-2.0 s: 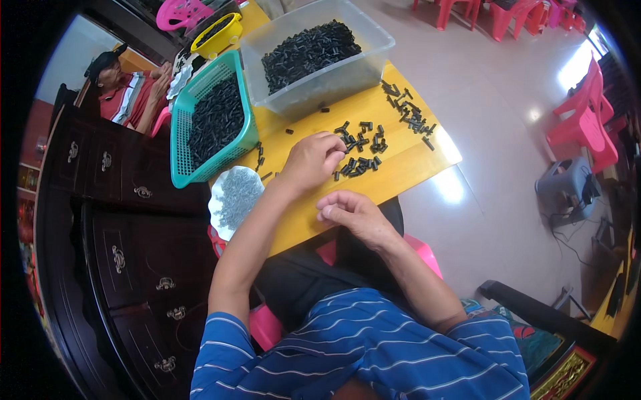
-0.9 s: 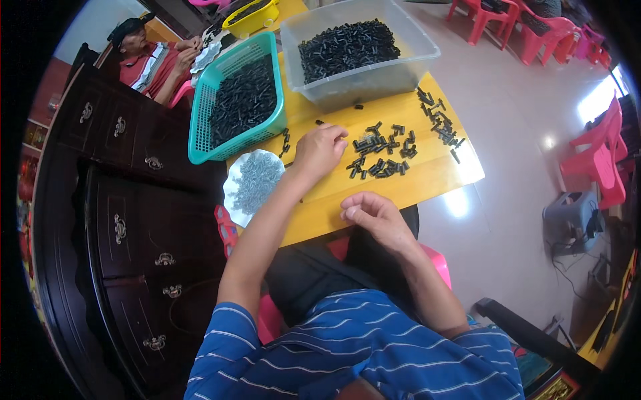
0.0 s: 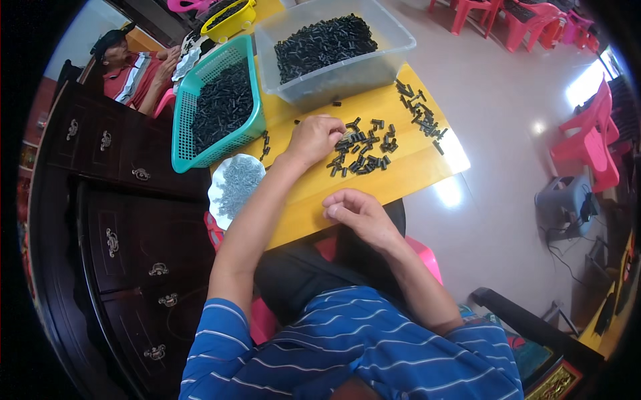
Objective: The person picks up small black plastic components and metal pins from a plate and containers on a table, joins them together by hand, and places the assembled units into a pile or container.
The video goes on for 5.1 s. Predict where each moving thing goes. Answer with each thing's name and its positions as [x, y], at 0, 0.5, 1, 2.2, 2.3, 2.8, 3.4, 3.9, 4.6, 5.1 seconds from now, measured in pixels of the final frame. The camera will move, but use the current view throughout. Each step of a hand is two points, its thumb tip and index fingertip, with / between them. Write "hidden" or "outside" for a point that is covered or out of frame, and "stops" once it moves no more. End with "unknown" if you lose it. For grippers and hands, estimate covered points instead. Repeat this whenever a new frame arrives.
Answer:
left hand: [338, 131]/[340, 127] [342, 135]/[344, 132] [348, 136]/[351, 134] [354, 135]/[352, 134] [354, 135]/[352, 134] [352, 132]/[350, 132] [344, 157]/[339, 155] [341, 188]/[339, 181] [345, 187]/[344, 184] [335, 180]/[334, 183]
right hand: [330, 206]/[324, 202] [331, 206]/[326, 204] [332, 207]/[327, 205] [334, 208]/[329, 204] [334, 208]/[329, 204] [335, 204]/[330, 199] [359, 174]/[354, 169] [353, 176]/[348, 185] [356, 180]/[353, 188] [368, 164]/[369, 166]

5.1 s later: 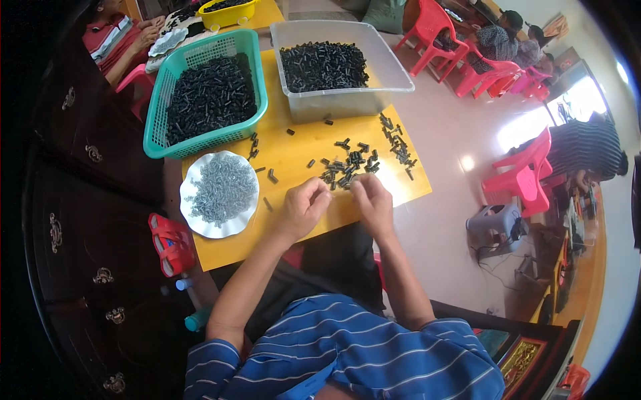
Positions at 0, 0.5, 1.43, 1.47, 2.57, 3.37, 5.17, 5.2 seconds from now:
small black plastic tube: hidden hidden hidden hidden hidden [348, 186] [330, 206] [329, 206]
left hand: [327, 191]/[324, 194] [328, 189]/[325, 191] [329, 206]/[321, 208] [327, 207]/[319, 208] [302, 212]/[296, 214] [302, 213]/[297, 215] [325, 205]/[321, 203] [324, 207]/[320, 205]
right hand: [355, 180]/[354, 183] [368, 173]/[369, 168] [343, 199]/[339, 201] [344, 197]/[341, 199] [359, 185]/[360, 181] [352, 187]/[354, 180] [339, 198]/[333, 199] [338, 199]/[332, 200]

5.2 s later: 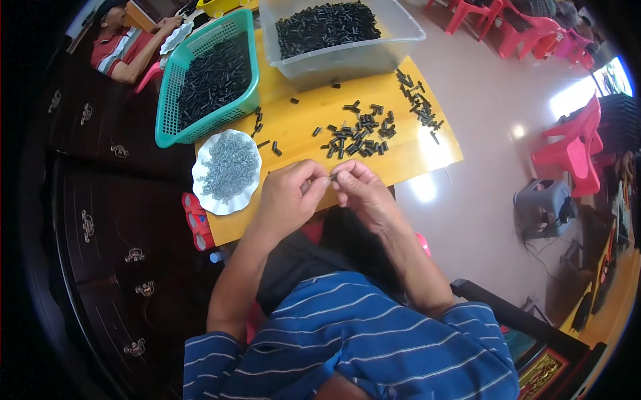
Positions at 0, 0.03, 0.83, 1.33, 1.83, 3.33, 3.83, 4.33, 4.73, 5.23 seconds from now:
small black plastic tube: [334, 178] [333, 178] [330, 212] [327, 209] [325, 207] [329, 209] [326, 208] [356, 193] [350, 189] [322, 203]
left hand: [325, 177]/[321, 176] [324, 179]/[320, 177] [358, 144]/[357, 140] [368, 144]/[365, 143] [366, 144]/[364, 143] [366, 134]/[367, 131] [375, 138]/[372, 136] [282, 195]/[284, 195] [276, 227]/[278, 225] [286, 210]/[284, 203]
right hand: [343, 168]/[338, 170] [342, 170]/[336, 171] [340, 198]/[331, 200] [332, 197]/[324, 199] [331, 195]/[324, 196] [339, 197]/[329, 201] [335, 197]/[327, 198] [363, 182]/[351, 184] [360, 179]/[347, 182] [329, 196]/[323, 194]

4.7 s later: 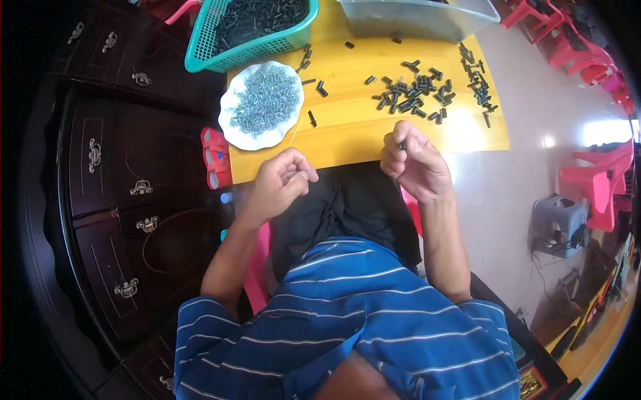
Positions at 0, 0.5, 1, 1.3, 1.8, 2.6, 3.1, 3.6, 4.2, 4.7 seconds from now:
small black plastic tube: [403, 146] [368, 155] [436, 132] [400, 181] [379, 212] [373, 209] [378, 148] [370, 140] stops
tiny silver metal pin: hidden [334, 154] hidden hidden hidden hidden [366, 121] [363, 137] hidden hidden
left hand: [306, 173]/[309, 171] [325, 155]/[325, 146] [364, 128]/[365, 124] [379, 111]/[382, 104] [408, 128]/[414, 106] [408, 136]/[409, 130] [358, 123]/[360, 117] [356, 136]/[357, 129] [361, 133]/[362, 131] [369, 146]/[379, 119]
right hand: [416, 137]/[400, 137] [377, 147]/[370, 145] [446, 131]/[434, 124] [412, 176]/[398, 172] [390, 207]/[372, 202] [385, 201]/[368, 196] [390, 144]/[379, 140] [380, 136]/[377, 135] [371, 140]/[371, 136] [380, 133]/[369, 136]

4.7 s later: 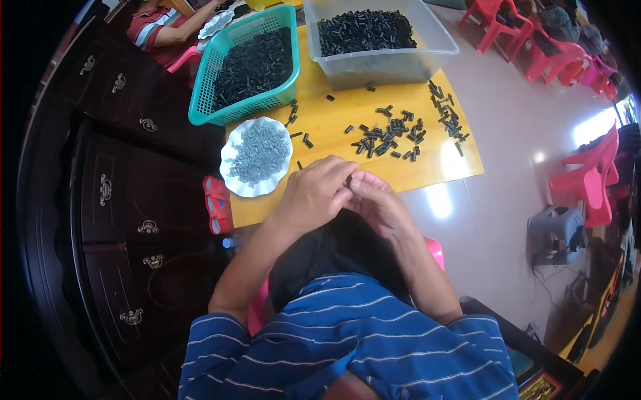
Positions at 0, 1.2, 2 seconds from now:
left hand: [349, 188]/[355, 164] [349, 191]/[349, 175] [282, 140]/[284, 121]
right hand: [358, 176]/[349, 180] [356, 178]/[344, 181] [367, 164]/[358, 168]

